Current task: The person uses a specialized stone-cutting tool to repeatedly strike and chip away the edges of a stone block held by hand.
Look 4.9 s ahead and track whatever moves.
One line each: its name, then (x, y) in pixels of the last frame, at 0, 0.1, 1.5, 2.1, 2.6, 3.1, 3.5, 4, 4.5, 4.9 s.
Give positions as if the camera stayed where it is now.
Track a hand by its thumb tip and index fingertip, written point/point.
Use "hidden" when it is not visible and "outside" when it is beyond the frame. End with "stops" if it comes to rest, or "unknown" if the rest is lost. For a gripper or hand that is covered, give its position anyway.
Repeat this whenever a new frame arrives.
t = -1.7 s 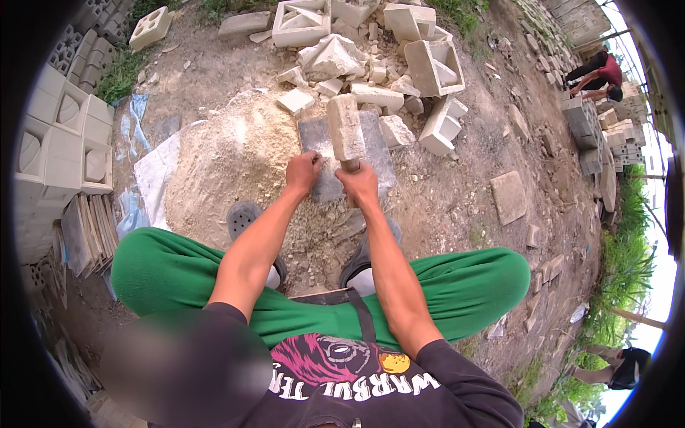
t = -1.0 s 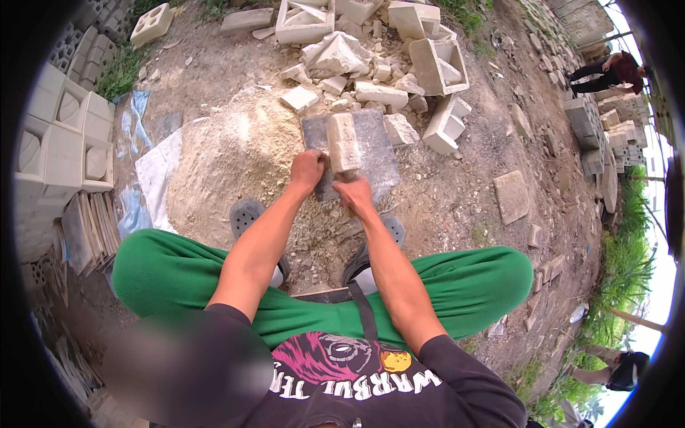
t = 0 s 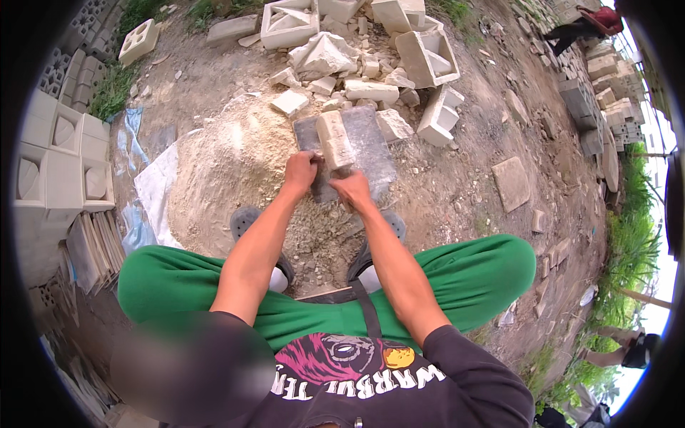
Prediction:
wooden mallet: (335, 143) (337, 142) (340, 134) (339, 138) (336, 144) (337, 145) (343, 144) (342, 141) (340, 130) (335, 138)
left hand: (316, 161)/(319, 161) (314, 160)/(318, 159) (317, 164)/(314, 161) (317, 165)/(313, 163) (315, 163)/(310, 161) (304, 165)/(295, 159) (300, 151)/(296, 146) (320, 156)/(321, 154) (318, 155)/(316, 155) (304, 168)/(306, 160)

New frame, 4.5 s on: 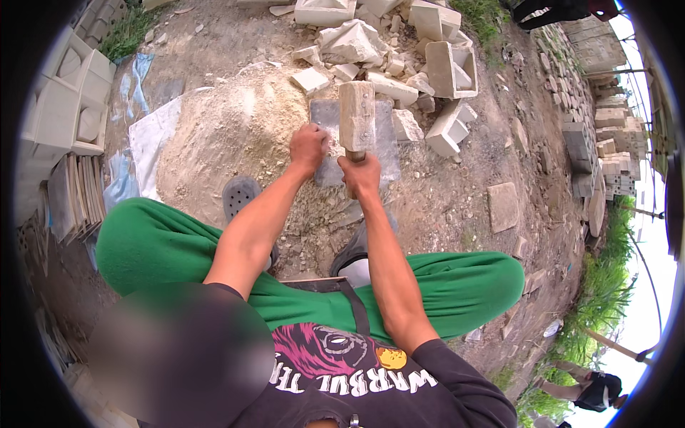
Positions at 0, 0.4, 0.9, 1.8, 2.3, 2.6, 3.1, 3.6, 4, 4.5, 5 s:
wooden mallet: (356, 120) (348, 127) (355, 127) (349, 136) (348, 135) (359, 127) (347, 130) (349, 126) (337, 134) (355, 127) (331, 136)
left hand: (328, 139)/(325, 139) (311, 150)/(314, 142) (307, 149)/(310, 143) (329, 149)/(328, 146) (329, 151)/(326, 149) (334, 145)/(333, 142) (318, 146)/(317, 139) (321, 148)/(319, 140) (318, 148)/(318, 141) (322, 168)/(317, 151) (313, 181)/(305, 166)
right hand: (340, 160)/(347, 164) (338, 166)/(344, 168) (345, 166)/(349, 171) (339, 165)/(345, 168) (340, 173)/(345, 177) (347, 166)/(352, 169) (340, 169)/(347, 172) (338, 166)/(344, 169) (336, 173)/(341, 177) (344, 164)/(349, 170) (324, 173)/(331, 177)

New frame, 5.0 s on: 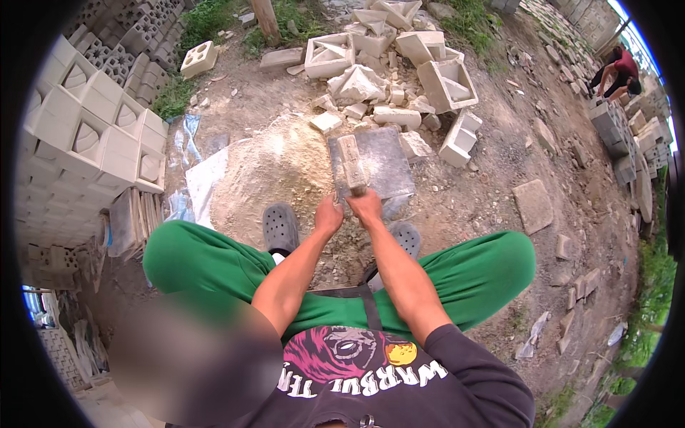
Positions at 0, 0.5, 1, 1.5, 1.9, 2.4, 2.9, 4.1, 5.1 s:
wooden mallet: (351, 165) (355, 166) (363, 165) (366, 164) (376, 162) (365, 153) (366, 144) (376, 159) (370, 149)
left hand: (341, 205)/(334, 194) (334, 208)/(330, 207) (317, 194)/(313, 193) (331, 193)/(328, 193) (349, 172)/(348, 167) (348, 189)/(345, 186) (360, 211)/(357, 209) (353, 175)/(346, 166) (347, 174)/(349, 172)
right hand: (349, 197)/(357, 201) (353, 201)/(361, 204) (359, 199)/(364, 204) (362, 198)/(367, 202) (368, 195)/(373, 202) (358, 187)/(365, 190) (361, 179)/(368, 183) (368, 193)/(374, 198) (361, 184)/(367, 188)

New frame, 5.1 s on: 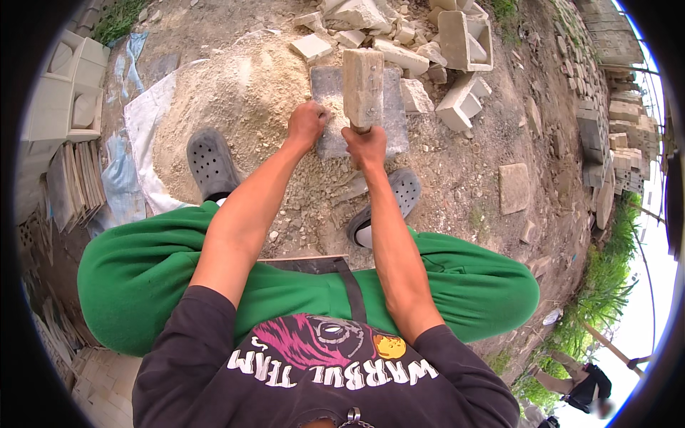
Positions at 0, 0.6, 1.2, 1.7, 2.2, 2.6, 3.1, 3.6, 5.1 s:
wooden mallet: (363, 92) (349, 98) (354, 104) (355, 102) (364, 103) (363, 98) (353, 104) (362, 95) (350, 109)
left hand: (326, 116)/(328, 113) (327, 116)/(326, 113) (329, 117)/(328, 113) (329, 116)/(327, 112) (331, 113)/(329, 110) (331, 115)/(328, 112) (331, 115)/(330, 113) (327, 116)/(323, 116) (325, 142)/(321, 145)
right hand: (344, 134)/(350, 136) (342, 139)/(349, 144) (342, 143)/(349, 142) (343, 144)/(350, 146) (349, 144)/(353, 152) (347, 141)/(351, 146) (343, 143)/(349, 147) (345, 135)/(352, 139) (343, 149)/(349, 156)

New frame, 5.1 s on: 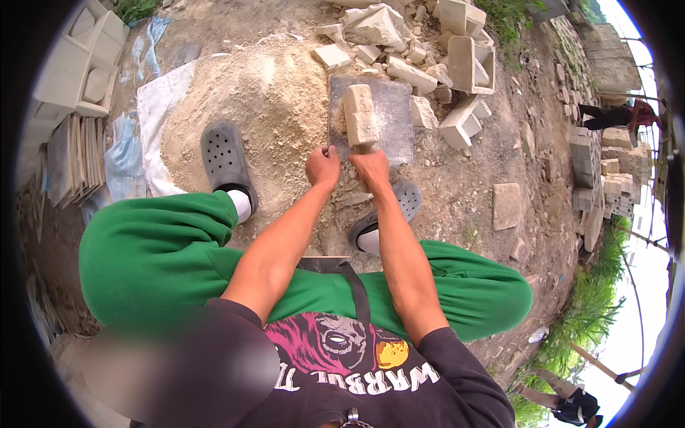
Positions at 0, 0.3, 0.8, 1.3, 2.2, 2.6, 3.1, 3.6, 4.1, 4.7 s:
wooden mallet: (361, 119) (362, 119) (364, 120) (432, 144) (360, 101) (369, 112) (432, 139) (370, 118) (376, 121) (368, 130)
gray square plate: (371, 120) (371, 120) (374, 120) (369, 119) (330, 55) (353, 56) (362, 120) stops
left hand: (334, 147)/(329, 150) (331, 144)/(326, 150) (332, 143)/(327, 152) (333, 125)/(332, 145) (286, 92)/(297, 97) (300, 88)/(311, 94) (327, 128)/(315, 119) (333, 140)/(311, 123) (339, 122)/(317, 117) (369, 63)/(357, 50)
right hand: (351, 155)/(355, 163) (355, 156)/(360, 163) (353, 160)/(360, 162) (401, 159)/(401, 163) (336, 126)/(334, 130) (348, 133)/(345, 137) (408, 151)/(405, 154) (354, 155)/(357, 164) (360, 154)/(361, 159) (354, 157)/(357, 165)

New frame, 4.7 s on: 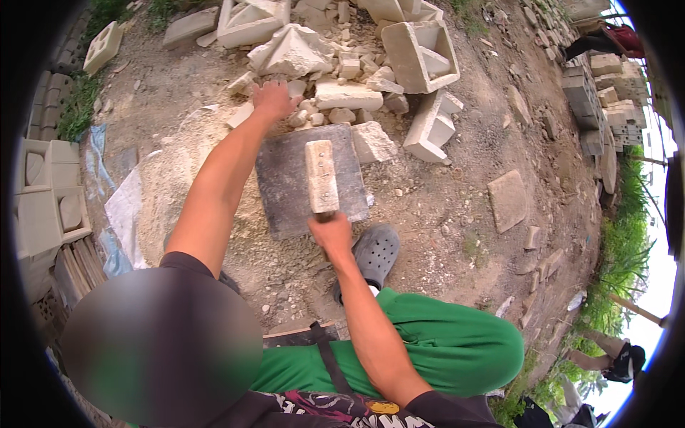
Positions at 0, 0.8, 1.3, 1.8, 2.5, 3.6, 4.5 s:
wooden mallet: (321, 180) (324, 166) (323, 162) (329, 163) (320, 154) (308, 169) (319, 172)
angular white stone chunk: (291, 90) (285, 165) (275, 204) (280, 195) stops
left hand: (301, 99)/(284, 87) (282, 144)/(276, 163) (261, 209)/(282, 182) (286, 209)/(266, 186) (280, 207)/(267, 189) (281, 208)/(267, 195) (282, 207)/(270, 198)
right hand: (312, 218)/(321, 220) (312, 208)/(317, 212) (308, 203)/(314, 208) (314, 205)/(319, 210) (302, 202)/(309, 204) (300, 215)/(305, 213) (310, 214)/(317, 218)

